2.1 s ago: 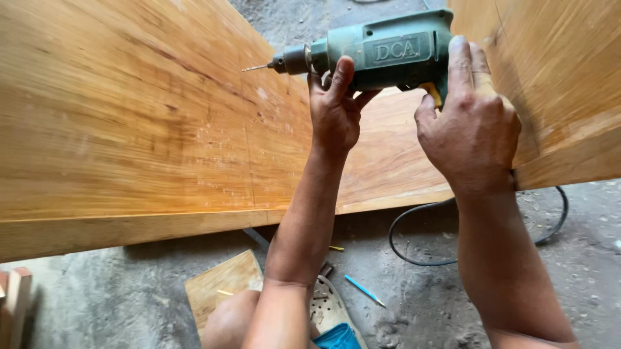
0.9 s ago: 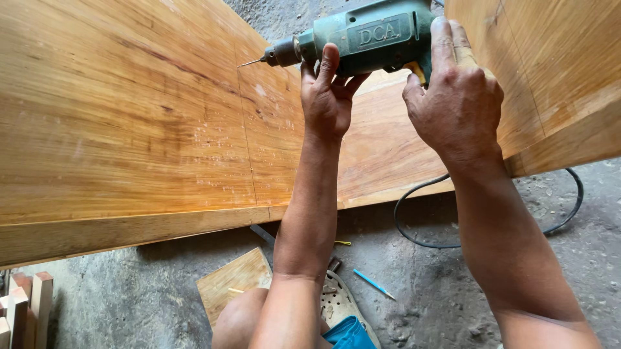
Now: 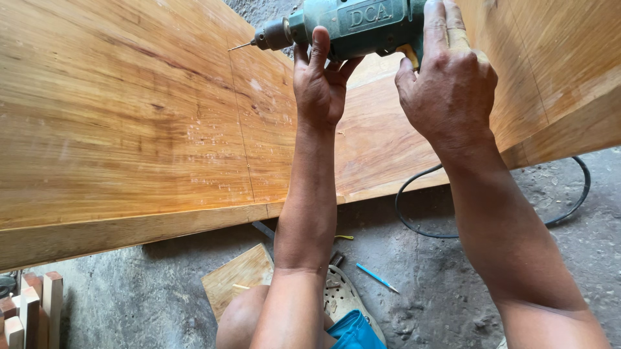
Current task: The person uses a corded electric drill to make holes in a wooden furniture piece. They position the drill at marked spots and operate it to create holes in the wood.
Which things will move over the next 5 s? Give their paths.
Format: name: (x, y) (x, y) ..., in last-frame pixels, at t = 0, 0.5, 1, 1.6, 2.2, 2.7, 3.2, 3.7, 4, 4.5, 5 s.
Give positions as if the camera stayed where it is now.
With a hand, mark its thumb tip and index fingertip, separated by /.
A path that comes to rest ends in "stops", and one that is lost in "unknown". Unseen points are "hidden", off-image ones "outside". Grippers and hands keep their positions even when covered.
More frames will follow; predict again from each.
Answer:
green corded electric drill: (364, 20) (364, 20) (363, 22) (362, 25) (361, 26) (362, 26) (362, 26) (351, 41) (338, 40) (354, 11) (351, 5)
left hand: (316, 40)/(316, 19) (317, 40)/(316, 19) (316, 43)/(314, 20) (315, 43)/(313, 19) (314, 44)/(312, 20) (315, 44)/(313, 21) (314, 46)/(311, 21) (312, 42)/(307, 22) (308, 31)/(315, 17) (311, 23)/(316, 10) (307, 24)/(315, 9)
right hand: (405, 63)/(444, 1) (405, 63)/(443, 3) (403, 64)/(444, 0) (406, 62)/(439, 13) (403, 60)/(438, 14) (403, 62)/(439, 13) (404, 60)/(438, 16) (398, 58)/(427, 43) (404, 49)/(423, 37) (402, 35)/(430, 9) (404, 30)/outside

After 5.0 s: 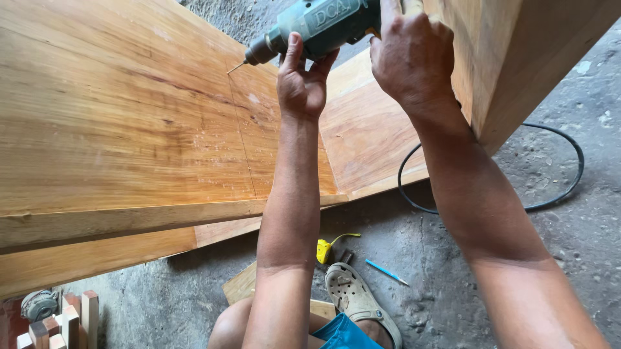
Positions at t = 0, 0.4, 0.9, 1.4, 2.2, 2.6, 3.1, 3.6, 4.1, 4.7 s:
green corded electric drill: (326, 19) (316, 18) (314, 19) (314, 21) (312, 23) (310, 23) (306, 24) (340, 19) (353, 71) (358, 84)
left hand: (290, 40)/(298, 27) (284, 39)/(295, 26) (284, 38)/(293, 23) (281, 40)/(291, 25) (279, 44)/(289, 29) (278, 45)/(288, 29) (273, 50)/(283, 32) (297, 43)/(301, 24) (316, 92)/(309, 71) (321, 104)/(314, 83)
right hand: (373, 36)/(395, 6) (367, 28)/(389, 15) (363, 26)/(386, 9) (360, 28)/(385, 12) (355, 30)/(378, 20) (353, 31)/(376, 21) (350, 41)/(373, 10) (382, 47)/outside (398, 114)/(436, 42) (410, 120)/(429, 48)

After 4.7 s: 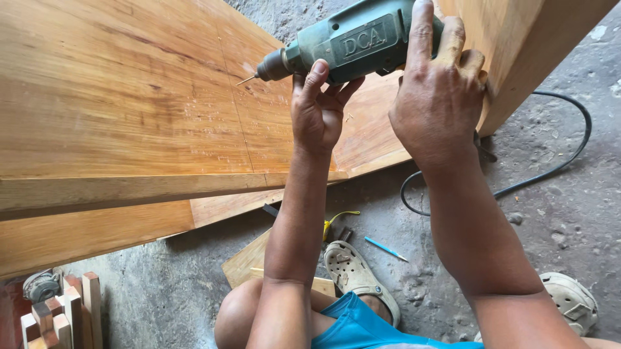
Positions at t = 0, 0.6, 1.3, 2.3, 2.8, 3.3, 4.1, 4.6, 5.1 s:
right hand: (412, 80)/outside (422, 75)/outside (414, 71)/(427, 4) (414, 62)/(425, 18) (417, 55)/(421, 31) (415, 51)/(421, 36) (417, 57)/(419, 36) (424, 57)/(429, 26) (422, 61)/(424, 36)

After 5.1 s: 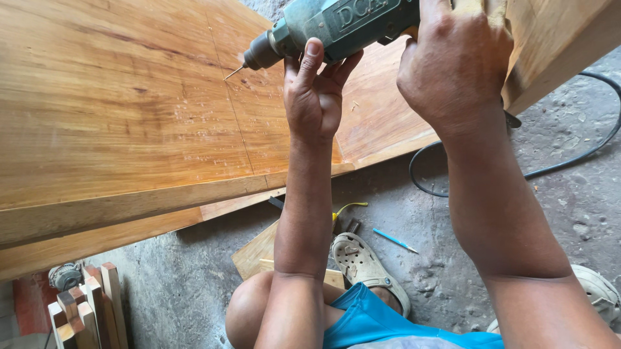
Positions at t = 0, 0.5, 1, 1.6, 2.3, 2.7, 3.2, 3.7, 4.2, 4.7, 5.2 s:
green corded electric drill: (352, 16) (351, 17) (352, 18) (351, 20) (351, 19) (341, 19) (342, 17) (345, 19) (340, 20) stops
left hand: (311, 50)/(304, 24) (310, 50)/(304, 24) (310, 51)/(304, 25) (311, 51)/(303, 26) (311, 51)/(298, 24) (304, 51)/(298, 21) (304, 50)/(297, 21) (307, 53)/(300, 26) (303, 55)/(296, 27) (305, 58)/(297, 31) (306, 59)/(294, 33)
right hand: (428, 41)/(430, 11) (426, 41)/(429, 11) (426, 39)/(427, 16) (423, 41)/(426, 16) (428, 37)/(427, 18) (427, 28)/(428, 21) (420, 25)/(431, 18) (425, 32)/(426, 18) (414, 34)/(420, 25) (414, 31)/(420, 22) (421, 35)/(420, 18)

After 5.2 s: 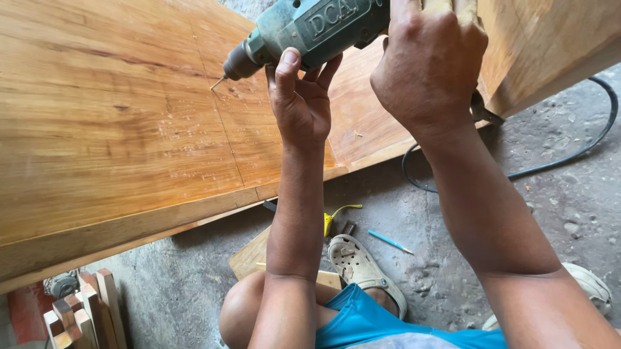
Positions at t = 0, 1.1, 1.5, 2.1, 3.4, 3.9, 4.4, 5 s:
green corded electric drill: (325, 21) (308, 22) (311, 14) (342, 9) (344, 61) (364, 56) (350, 23) (326, 53)
left hand: (291, 59)/(280, 31) (279, 59)/(269, 35) (275, 45)/(275, 14) (285, 34)/(299, 17) (224, 127)/(216, 116) (219, 104)/(199, 86) (232, 119)/(205, 98) (332, 233)/(328, 180)
right hand: (408, 33)/(406, 15) (384, 34)/(391, 12) (397, 21)/(401, 4) (383, 48)/outside (363, 110)/(445, 11) (380, 107)/(457, 5) (370, 95)/outside (341, 110)/(397, 18)

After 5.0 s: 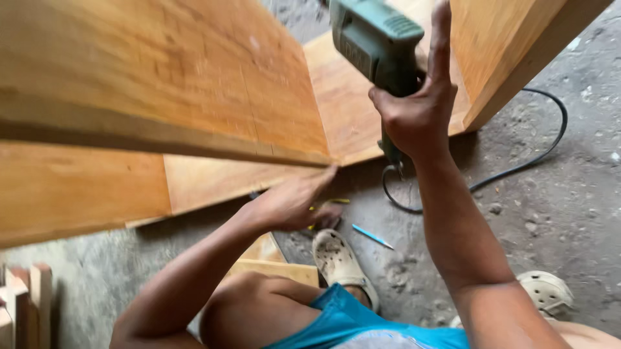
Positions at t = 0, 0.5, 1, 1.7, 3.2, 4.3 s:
green corded electric drill: (378, 47) (322, 68) (328, 110) (333, 107) (315, 101) (310, 99)
left hand: (333, 220)/(330, 174) (303, 75)/(342, 74) (277, 117)/(347, 103) (312, 156)/(346, 137) (307, 139)/(265, 99) (308, 139)/(268, 95)
right hand: (372, 99)/(444, 26) (343, 122)/(382, 58) (338, 92)/(337, 81) (348, 93)/(362, 70) (330, 103)/(340, 66) (328, 95)/(339, 67)

